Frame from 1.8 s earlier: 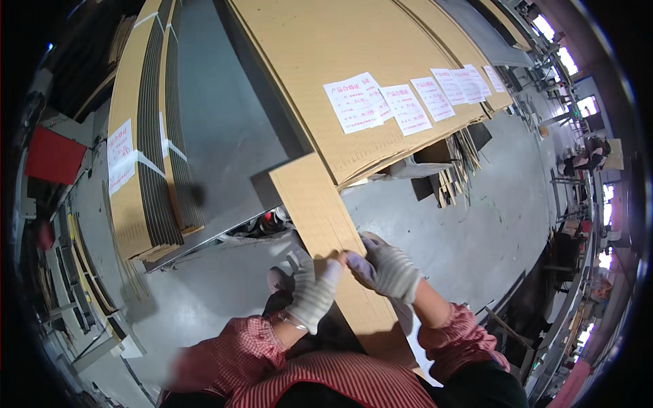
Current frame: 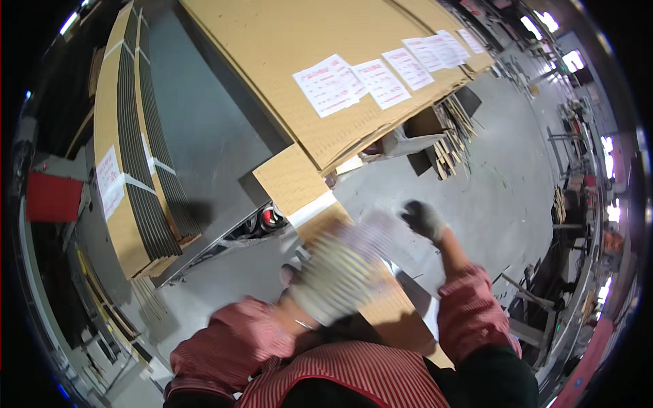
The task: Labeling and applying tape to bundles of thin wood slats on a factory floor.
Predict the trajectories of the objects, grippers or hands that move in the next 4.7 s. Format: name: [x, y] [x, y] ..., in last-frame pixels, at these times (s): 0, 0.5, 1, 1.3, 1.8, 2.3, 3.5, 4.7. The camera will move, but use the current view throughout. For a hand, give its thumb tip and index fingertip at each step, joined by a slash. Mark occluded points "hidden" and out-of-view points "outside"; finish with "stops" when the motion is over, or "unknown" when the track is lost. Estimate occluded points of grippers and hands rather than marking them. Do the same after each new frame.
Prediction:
bundle of thin wood slats: [393, 311] [412, 323] [297, 396] [259, 396] [460, 382] [152, 134] [147, 73] [147, 73]
bundle of thin wood slats: hidden hidden hidden hidden hidden hidden [227, 39] [257, 72]
roll of white tape: [369, 235] hidden hidden hidden hidden [405, 258] hidden [413, 187]
white paper label with red print: [323, 88] [323, 88] [323, 88] [323, 88] [323, 88] [323, 88] [280, 102] [331, 173]
left hand: [383, 282]/[388, 231] [408, 355]/[415, 322] [301, 335]/[302, 314] [275, 358]/[258, 333] [376, 348]/[381, 333] [273, 279]/[235, 243] [281, 105]/[267, 102] [318, 208]/[294, 191]
right hand: [405, 220]/[408, 216] [479, 343]/[489, 337] [330, 339]/[328, 315] [285, 353]/[279, 329] [354, 368]/[352, 345] [377, 278]/[386, 255] [333, 150]/[321, 154] [455, 228]/[379, 179]

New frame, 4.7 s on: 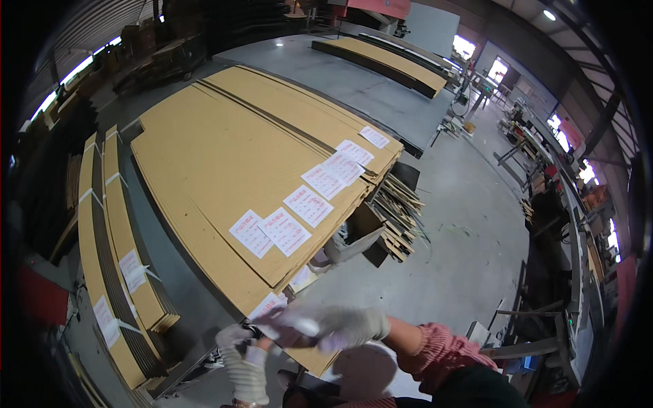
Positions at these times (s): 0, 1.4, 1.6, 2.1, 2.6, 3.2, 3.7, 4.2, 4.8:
bundle of thin wood slats: [194, 250] [211, 264] [211, 259] [266, 307] [260, 304] [271, 309] [266, 313] [261, 311] [258, 301]
roll of white tape: [296, 326] [312, 309] [305, 297] hidden hidden hidden [309, 284] [263, 345] [301, 300]
white paper label with red print: [269, 309] [294, 321] [293, 322] hidden hidden hidden hidden hidden hidden
left hand: [260, 339]/[240, 329] [295, 327]/[265, 301] [268, 311]/[231, 299] [276, 319]/[246, 319] [303, 349]/[263, 331] [276, 321]/[269, 314] [252, 352]/[248, 355] [271, 339]/[265, 334] [291, 318]/[266, 297]
right hand: [322, 350]/[280, 321] [307, 317]/[308, 308] [302, 304]/[302, 301] [306, 331]/[313, 301] [302, 318]/[304, 307] [296, 309]/[300, 295] [311, 307]/[296, 300] [284, 336]/[278, 295] [300, 308]/[298, 298]

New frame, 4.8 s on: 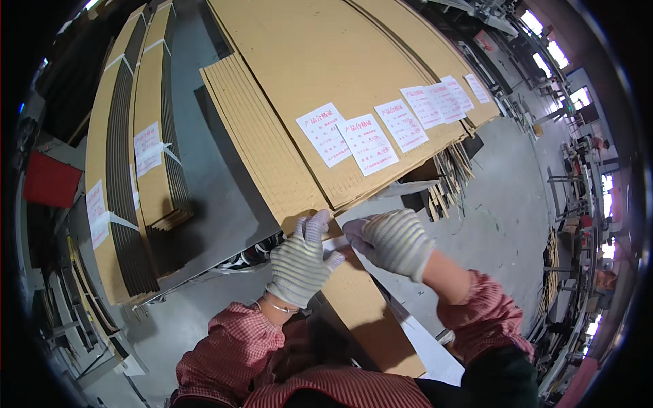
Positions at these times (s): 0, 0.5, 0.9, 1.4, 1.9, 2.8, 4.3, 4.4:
bundle of thin wood slats: [311, 219] [357, 304] [364, 316] [364, 316] [372, 325] [399, 327] outside outside
roll of white tape: [359, 233] [343, 243] [320, 257] [355, 239] [347, 237] hidden hidden hidden
left hand: [341, 251]/[322, 216] [335, 305]/[320, 277] [300, 264]/[275, 237] [297, 260]/[302, 247] [338, 250]/[328, 231] [394, 369]/[424, 342] [353, 401]/[352, 381] [340, 369]/[363, 352]
right hand: [355, 242]/[355, 229] [358, 280]/[364, 270] [342, 318]/[301, 246] [354, 231]/[318, 230] [335, 278]/[356, 215] [495, 385]/[504, 381] unknown

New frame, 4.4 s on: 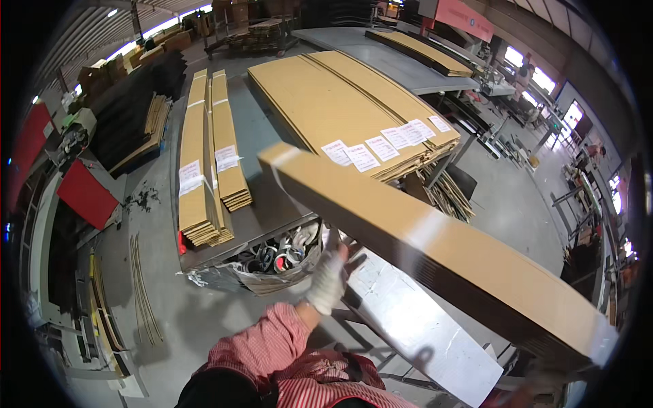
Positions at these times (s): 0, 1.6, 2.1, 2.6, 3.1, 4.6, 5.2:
bundle of thin wood slats: [428, 240] [240, 123] stops
bundle of thin wood slats: hidden [291, 123] [295, 125] [309, 137] [308, 148] [313, 140] [314, 160]
roll of white tape: hidden [367, 163] [383, 174] [398, 185] [382, 192] [362, 211] [376, 217]
white paper label with red print: [337, 153] [322, 162] [323, 164] [342, 186] [347, 199] [349, 197] [364, 215]
white paper label with red print: [361, 157] [349, 151] [362, 142] stops
left hand: [342, 263]/[360, 265] [323, 166]/[310, 165] [326, 166]/[317, 166] [343, 191]/[335, 191] [347, 202]/[341, 205] [355, 218]/[351, 209] [363, 218]/[332, 212]
right hand: [524, 329]/[547, 303] [360, 183]/[356, 172] [366, 190]/[343, 196] [384, 186]/[384, 191] [364, 200]/[361, 207] [373, 185]/[382, 168] [364, 229]/[364, 226]

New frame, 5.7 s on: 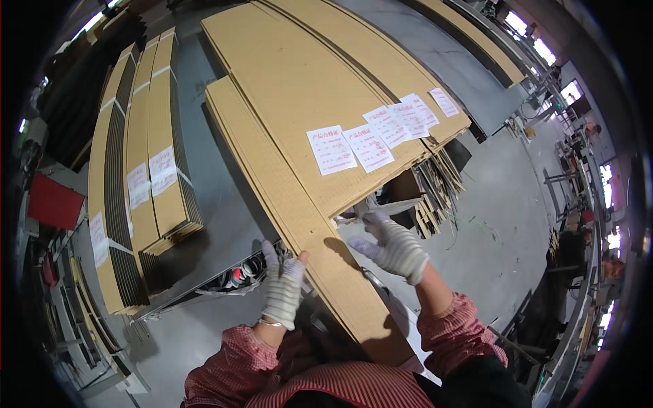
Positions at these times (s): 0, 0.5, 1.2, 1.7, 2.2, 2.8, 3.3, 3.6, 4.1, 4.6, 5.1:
bundle of thin wood slats: [311, 235] [308, 234] [307, 238] [307, 238] [306, 237] [313, 234] [359, 313] [359, 307] [359, 307] [354, 313] [353, 295]
roll of white tape: [373, 280] [369, 265] [361, 233] [346, 241] [278, 256] [352, 247] [345, 237] [338, 228] [344, 241] [322, 237] [356, 252]
left hand: [306, 258]/[277, 245] [329, 297]/[297, 262] [279, 234]/[264, 222] [291, 264]/[291, 264] [286, 256]/[288, 250] [331, 253]/[299, 215] [318, 255]/[303, 247] [295, 260]/[271, 241] [303, 261]/[300, 255] [315, 251]/[309, 237] [327, 254]/[278, 219]
right hand: [353, 245]/[365, 223] [347, 257]/[343, 255] [367, 251]/[346, 223] [340, 245]/[334, 244] [315, 275]/[327, 222] [347, 239]/[347, 238] [327, 263]/[345, 242] [335, 261]/[318, 228] [334, 237]/[315, 240] [312, 274]/[329, 219] [348, 252]/[351, 251]

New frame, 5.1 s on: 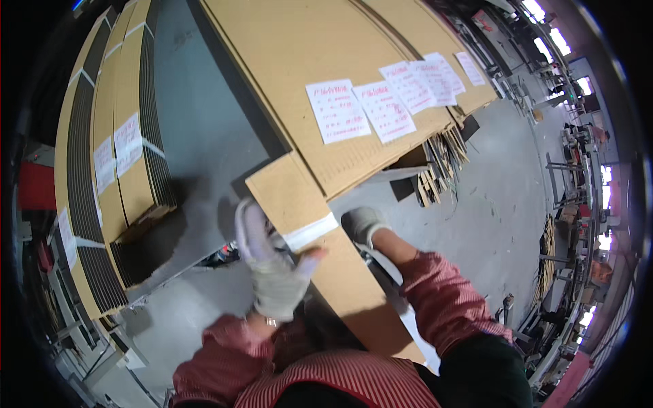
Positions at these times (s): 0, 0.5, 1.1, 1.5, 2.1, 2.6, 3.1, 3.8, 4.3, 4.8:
bundle of thin wood slats: [357, 301] [208, 141] [152, 82] stops
bundle of thin wood slats: hidden [241, 60] [241, 60] [234, 58] [250, 83] [273, 119] [289, 115] [284, 114] [299, 110] [345, 194]
roll of white tape: [354, 226] [386, 226] [397, 231] [397, 221] [397, 195] [398, 234] [401, 186] [360, 216] [378, 203] hidden
white paper label with red print: hidden [297, 285] [158, 153] stops
white paper label with red print: [338, 111] [338, 111] [302, 115] [290, 117] [317, 160] [347, 214] [366, 205] [366, 205] [377, 202] hidden
left hand: [324, 244]/[262, 204] [258, 146]/[256, 101] [298, 118]/[238, 100] [296, 115]/[249, 120] [319, 159]/[272, 158] [340, 214]/[315, 203] [306, 250]/[301, 252] [351, 216]/[348, 211] [371, 223]/[348, 175] [346, 217]/[317, 206]
right hand: [345, 227]/[348, 225] [377, 222]/[376, 214] [393, 223]/[388, 228] [340, 174]/[329, 183] [358, 211]/[375, 179] [371, 248]/[384, 236] [395, 203]/[380, 186] [342, 249]/[359, 186] [371, 201]/[366, 192] [366, 235]/[378, 214]

